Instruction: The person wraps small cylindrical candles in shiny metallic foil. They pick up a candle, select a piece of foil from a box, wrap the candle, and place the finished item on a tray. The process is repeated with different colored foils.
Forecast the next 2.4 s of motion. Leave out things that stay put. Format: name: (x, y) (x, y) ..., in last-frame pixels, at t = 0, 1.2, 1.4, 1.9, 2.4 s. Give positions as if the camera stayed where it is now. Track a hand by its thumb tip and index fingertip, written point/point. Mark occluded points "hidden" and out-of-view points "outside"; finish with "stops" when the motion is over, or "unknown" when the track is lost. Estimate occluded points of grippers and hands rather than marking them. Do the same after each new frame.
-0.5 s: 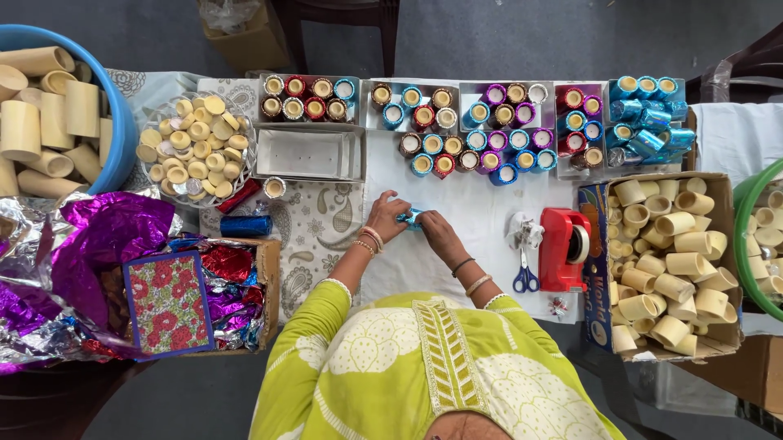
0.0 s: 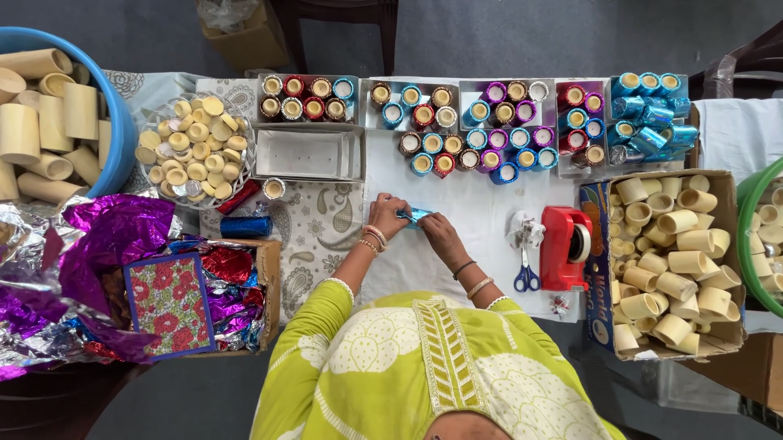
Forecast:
left hand: (408, 221)/(409, 214) (411, 217)/(412, 209) (410, 219)/(412, 211) (409, 220)/(409, 198) (408, 223)/(409, 199)
right hand: (423, 228)/(420, 223) (429, 233)/(416, 216) (436, 239)/(422, 220) (426, 217)/(438, 204) (442, 217)/(448, 208)

